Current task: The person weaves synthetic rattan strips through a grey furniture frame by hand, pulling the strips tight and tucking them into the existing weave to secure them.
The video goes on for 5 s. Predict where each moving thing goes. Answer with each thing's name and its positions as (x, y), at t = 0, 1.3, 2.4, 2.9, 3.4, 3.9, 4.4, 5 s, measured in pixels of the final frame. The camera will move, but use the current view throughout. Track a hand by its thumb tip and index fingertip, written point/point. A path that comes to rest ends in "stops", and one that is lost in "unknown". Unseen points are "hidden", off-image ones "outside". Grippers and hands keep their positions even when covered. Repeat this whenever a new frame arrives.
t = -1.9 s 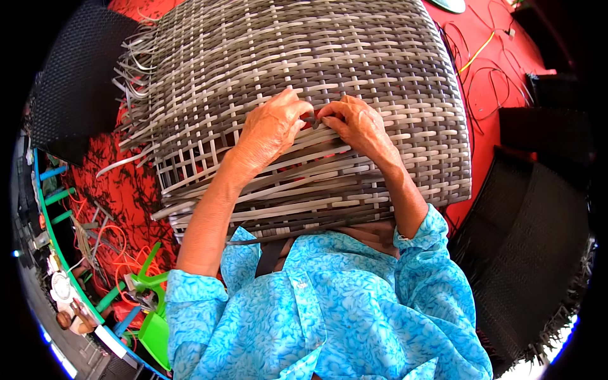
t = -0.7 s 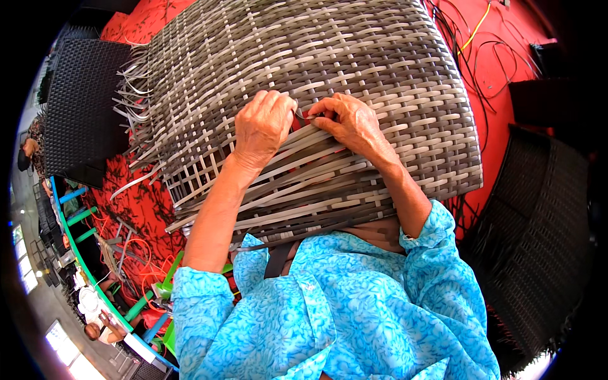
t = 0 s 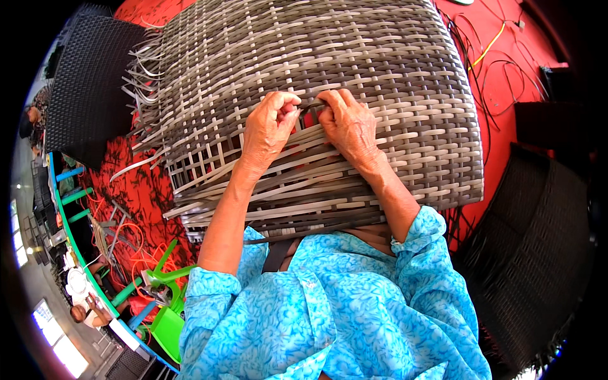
grey synthetic rattan strip: (306, 105) (291, 119) (241, 163) (241, 161) (241, 144) (231, 147) (224, 146) (221, 147)
left hand: (297, 109)/(296, 100) (278, 124)/(286, 117) (183, 182)/(182, 182) (169, 163)/(173, 165) (147, 163)/(148, 164) (155, 160)/(156, 164) (264, 128)/(255, 125) (257, 159)/(241, 139)
right hand: (329, 106)/(322, 95) (313, 123)/(322, 124) (311, 113)/(316, 110) (315, 118)/(320, 106) (330, 119)/(332, 108) (315, 122)/(315, 110) (312, 114)/(317, 102) (317, 115)/(321, 100)

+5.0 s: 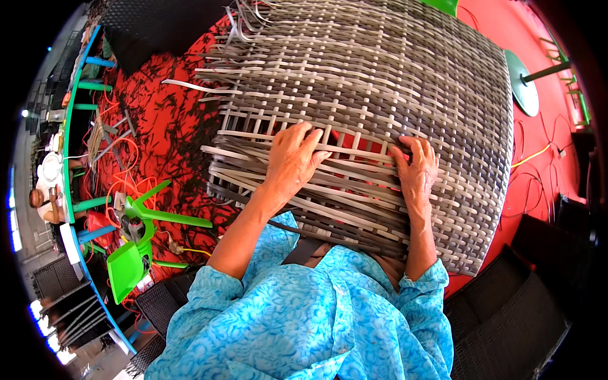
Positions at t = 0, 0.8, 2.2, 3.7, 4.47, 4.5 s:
grey synthetic rattan strip: hidden hidden (387, 141) (301, 191) (367, 231) (367, 230)
left hand: (325, 154)/(322, 127) (279, 130)/(259, 109) (390, 138)/(380, 134) (355, 267)/(358, 262) (386, 156)/(386, 148) (386, 157)/(386, 149)
right hand: (393, 147)/(403, 137) (391, 144)/(401, 135) (404, 181)/(424, 162) (439, 196)/(422, 173) (491, 219)/(488, 218) (488, 217)/(486, 217)

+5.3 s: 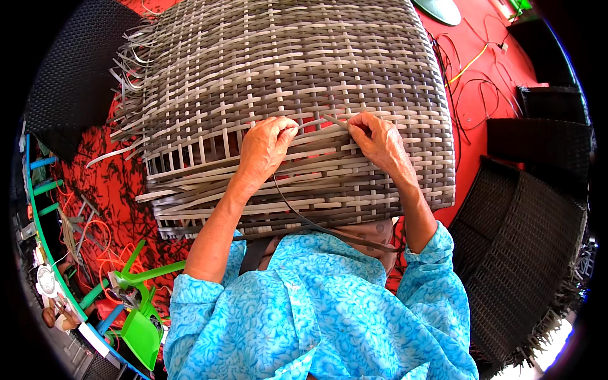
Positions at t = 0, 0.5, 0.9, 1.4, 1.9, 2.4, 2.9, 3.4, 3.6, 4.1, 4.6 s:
grey synthetic rattan strip: (299, 215) (284, 218) (283, 223) (285, 219) (297, 222) (284, 218) (273, 212) (276, 210) (275, 207) (269, 163) (294, 177)
left hand: (297, 126)/(295, 126) (292, 122)/(291, 123) (299, 132)/(295, 121) (276, 117)/(275, 121) (270, 124)/(267, 120) (266, 133)/(270, 131) (242, 128)/(245, 129) (242, 134)/(248, 130) (243, 134)/(250, 130) (210, 132)/(213, 135) (217, 137)/(223, 134)
right hand: (353, 125)/(353, 121) (333, 113)/(335, 111) (320, 115)/(320, 115) (306, 109)/(303, 102) (287, 115)/(294, 118) (277, 127)/(286, 123) (262, 132)/(260, 120) (263, 129)/(273, 127) (259, 131)/(269, 128) (236, 132)/(238, 123) (236, 130)/(246, 129)

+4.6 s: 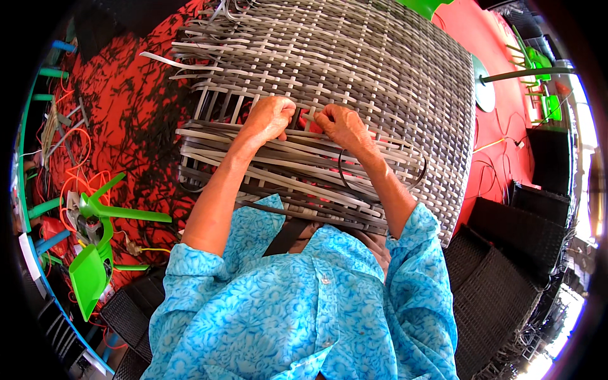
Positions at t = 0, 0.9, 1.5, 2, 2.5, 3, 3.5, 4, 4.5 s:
grey synthetic rattan strip: (344, 178) (331, 171) (334, 166) (249, 98) (249, 103) (221, 100) (222, 100) (237, 99) (232, 105)
left hand: (292, 108)/(294, 109) (263, 91)/(267, 93) (265, 104)/(268, 106) (238, 91)/(239, 96) (239, 102)/(242, 104) (215, 92)/(216, 98) (215, 98)/(219, 96) (178, 78)/(180, 82) (117, 77)/(109, 79)
right hand: (317, 112)/(319, 117) (281, 105)/(284, 105) (282, 110)/(287, 113) (256, 99)/(259, 101) (255, 100)/(262, 103) (230, 95)/(232, 98) (230, 99)/(238, 104) (235, 136)/(229, 121) (293, 182)/(285, 159)

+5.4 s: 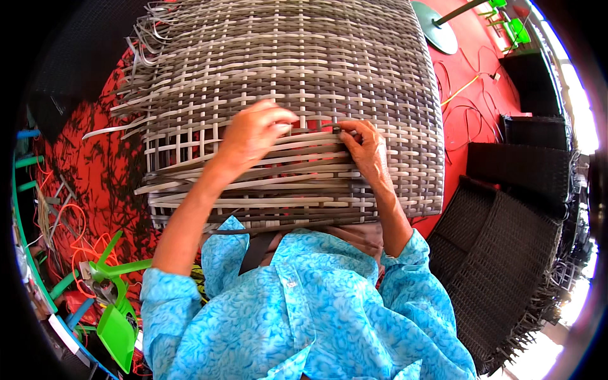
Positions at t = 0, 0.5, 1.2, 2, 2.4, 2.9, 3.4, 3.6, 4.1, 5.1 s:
grey synthetic rattan strip: (257, 136) (325, 113) (333, 122) (288, 127) (296, 124) (302, 121) (303, 129) (287, 127) (235, 149) (231, 133)
left hand: (285, 124)/(290, 118) (319, 104)/(325, 104) (329, 113)/(332, 110) (277, 130)/(276, 124) (292, 127)/(291, 122) (296, 124)/(297, 119) (298, 126)/(305, 124) (280, 125)/(279, 119) (166, 156)/(164, 155) (132, 131)/(137, 133)
right hand: (342, 131)/(342, 123) (348, 129)/(348, 117) (346, 123)/(347, 118) (334, 130)/(339, 122) (334, 126)/(334, 124) (336, 122)/(335, 123) (339, 135)/(339, 128) (336, 128)/(336, 125) (332, 123)/(334, 119) (340, 129)/(342, 123)

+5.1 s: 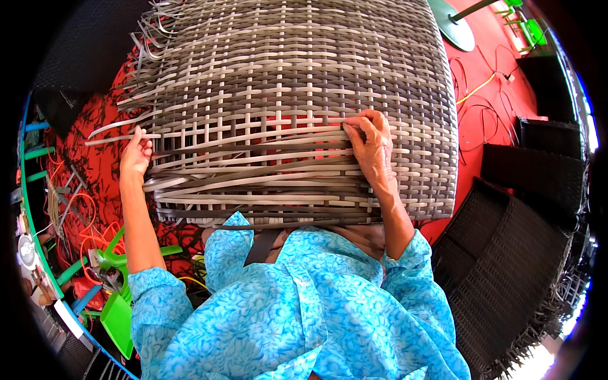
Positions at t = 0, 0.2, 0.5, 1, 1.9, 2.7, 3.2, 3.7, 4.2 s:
grey synthetic rattan strip: (237, 127) (245, 125) (237, 126) (230, 129) (221, 125) (210, 123) (223, 120) hidden hidden
grey synthetic rattan strip: hidden hidden hidden hidden hidden hidden hidden (253, 143) (290, 127)
left hand: (138, 125)/(144, 128) (133, 121)/(140, 122) (142, 145)/(135, 157) (282, 151)/(272, 122) (267, 150)/(239, 128) (208, 139)/(176, 129) (193, 144)/(178, 131) (292, 132)/(290, 126) (297, 130)/(290, 125)
right hand: (348, 125)/(350, 119) (342, 130)/(344, 123) (336, 134)/(336, 119) (331, 141)/(334, 126) (320, 147)/(323, 124) (323, 145)/(325, 125) (322, 144)/(323, 123) (308, 165)/(308, 147) (315, 161)/(319, 138)

